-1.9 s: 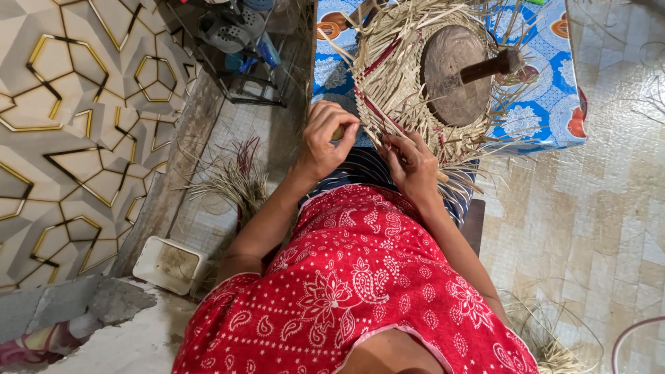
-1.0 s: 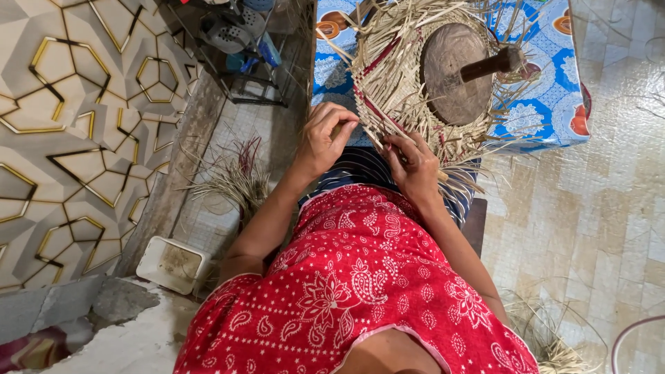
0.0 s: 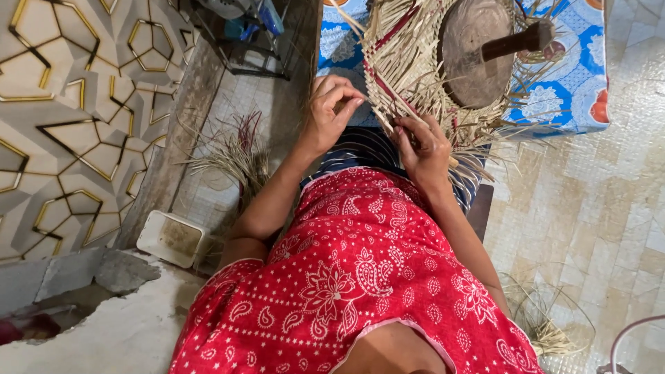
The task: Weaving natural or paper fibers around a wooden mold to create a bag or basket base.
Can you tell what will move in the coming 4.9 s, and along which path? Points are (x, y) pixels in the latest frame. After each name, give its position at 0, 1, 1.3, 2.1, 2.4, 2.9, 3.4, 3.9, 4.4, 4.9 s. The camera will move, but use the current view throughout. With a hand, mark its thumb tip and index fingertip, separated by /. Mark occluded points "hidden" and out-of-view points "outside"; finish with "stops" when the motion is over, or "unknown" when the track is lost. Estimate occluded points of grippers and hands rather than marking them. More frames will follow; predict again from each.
small wooden-handled weaving tool: (452, 161) (452, 162) (452, 162) (452, 163) (453, 164) (455, 170) (454, 169) (452, 177) (480, 216) (485, 220)
left hand: (362, 98)/(361, 99) (364, 102)/(366, 100) (363, 102)/(366, 100) (375, 110)/(378, 105) (374, 107)/(373, 102) (375, 112)/(370, 97) (356, 102)/(335, 95) (381, 113)/(382, 116) (381, 111)/(379, 116) (379, 106)/(379, 114)
right hand: (396, 129)/(395, 123) (398, 130)/(396, 122) (399, 129)/(396, 123) (399, 131)/(394, 124) (398, 130)/(392, 122) (403, 138)/(391, 123) (407, 137)/(388, 114) (408, 142)/(386, 114) (429, 189)/(421, 143) (442, 189)/(433, 155)

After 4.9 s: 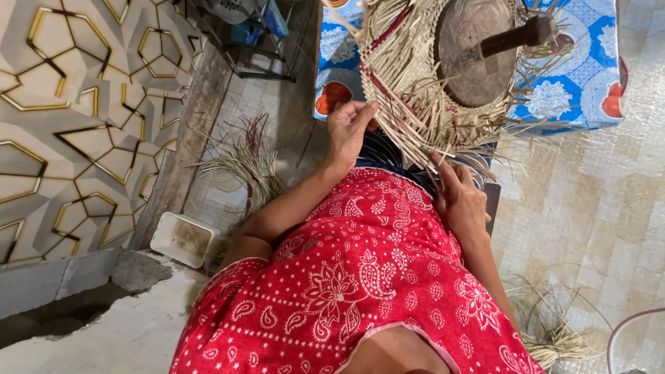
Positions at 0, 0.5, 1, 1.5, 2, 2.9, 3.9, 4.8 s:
small wooden-handled weaving tool: (487, 217) (486, 218) (493, 192) hidden hidden (498, 197) (477, 181) (468, 154)
left hand: (376, 104)/(377, 112) (374, 104)/(370, 110) (371, 104)/(371, 112) (365, 111)/(371, 106) (377, 121)/(375, 108) (362, 97)/(370, 111) (375, 107)/(375, 113) (374, 109)/(374, 114)
right hand: (443, 186)/(434, 153) (441, 183)/(431, 159) (449, 179)/(450, 164) (461, 168)/(461, 143) (471, 152)/(465, 131) (437, 168)/(421, 145) (416, 148)/(400, 130) (412, 134)/(395, 127)

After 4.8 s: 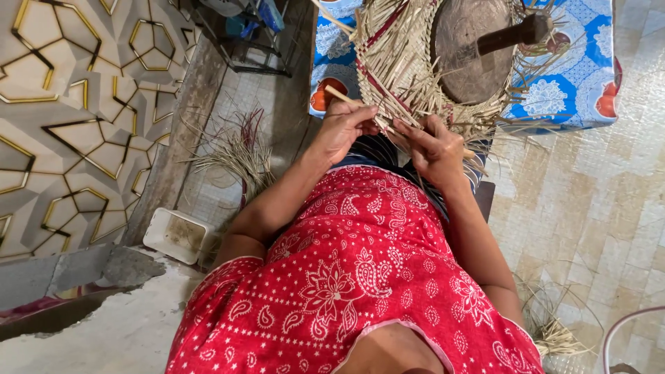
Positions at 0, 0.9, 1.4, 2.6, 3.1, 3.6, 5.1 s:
small wooden-handled weaving tool: (469, 154) (462, 167) (460, 173) (451, 158) stops
left hand: (374, 107)/(374, 112) (370, 103)/(370, 114) (370, 102)/(370, 113) (369, 105)/(369, 111) (325, 69)/(329, 68) (359, 90)/(350, 74) (334, 76)/(346, 49)
right hand: (413, 133)/(396, 126) (405, 138)/(386, 123) (407, 143)/(384, 121) (393, 125)/(387, 117) (393, 133)/(385, 117) stops

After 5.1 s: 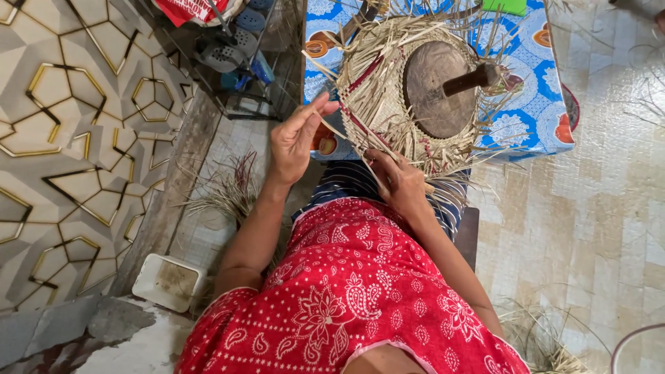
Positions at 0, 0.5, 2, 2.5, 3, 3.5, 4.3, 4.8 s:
left hand: (316, 118)/(326, 95) (332, 136)/(345, 108) (340, 141)/(341, 138) (342, 140)/(343, 138) (347, 141)/(350, 134) (353, 144)/(348, 140) (354, 162)/(349, 167) (362, 148)/(364, 148)

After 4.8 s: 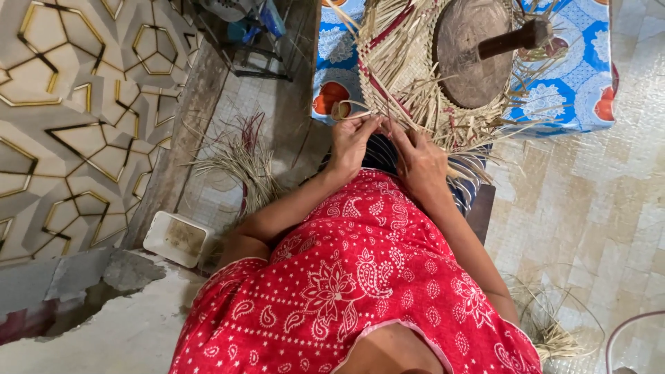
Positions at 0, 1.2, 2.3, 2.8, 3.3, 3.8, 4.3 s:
woven straw basket base with red strands: (419, 60) (411, 64) (404, 60) stops
small wooden-handled weaving tool: (451, 170) hidden (455, 174) (455, 152) hidden hidden hidden
left hand: (383, 116)/(386, 116) (368, 105)/(367, 116) (357, 107)/(362, 108) (361, 108)/(363, 109) (362, 107)/(363, 108) (365, 108)/(364, 108) (365, 99)/(363, 107)
right hand: (402, 145)/(388, 122) (478, 199)/(480, 167) (391, 133)/(402, 135) (402, 123)/(402, 126) (384, 139)/(385, 133) (384, 129)/(391, 124) (396, 135)/(397, 135)

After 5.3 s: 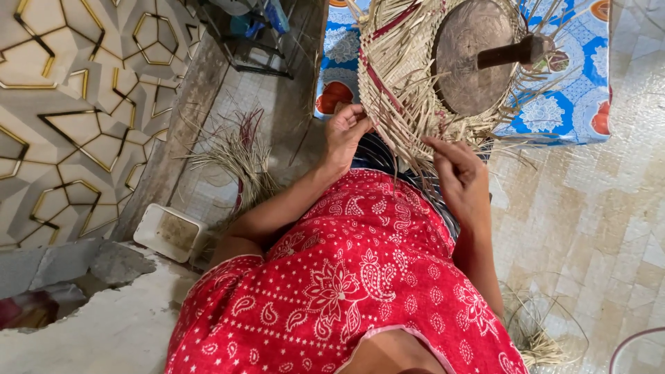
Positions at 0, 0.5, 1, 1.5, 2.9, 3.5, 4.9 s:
small wooden-handled weaving tool: hidden (466, 188) (466, 186) (463, 184) (456, 181) (453, 163) (448, 168)
left hand: (375, 119)/(373, 108) (365, 102)/(368, 108) (371, 109)/(371, 112) (376, 110)/(373, 114) (368, 106)/(371, 112) (371, 105)/(370, 114) (344, 84)/(348, 81)
right hand: (441, 153)/(425, 143) (409, 149)/(394, 134) (409, 147)/(393, 134) (403, 143)/(390, 131) (400, 141)/(382, 124) (395, 134)/(383, 123) (390, 129)/(387, 122)

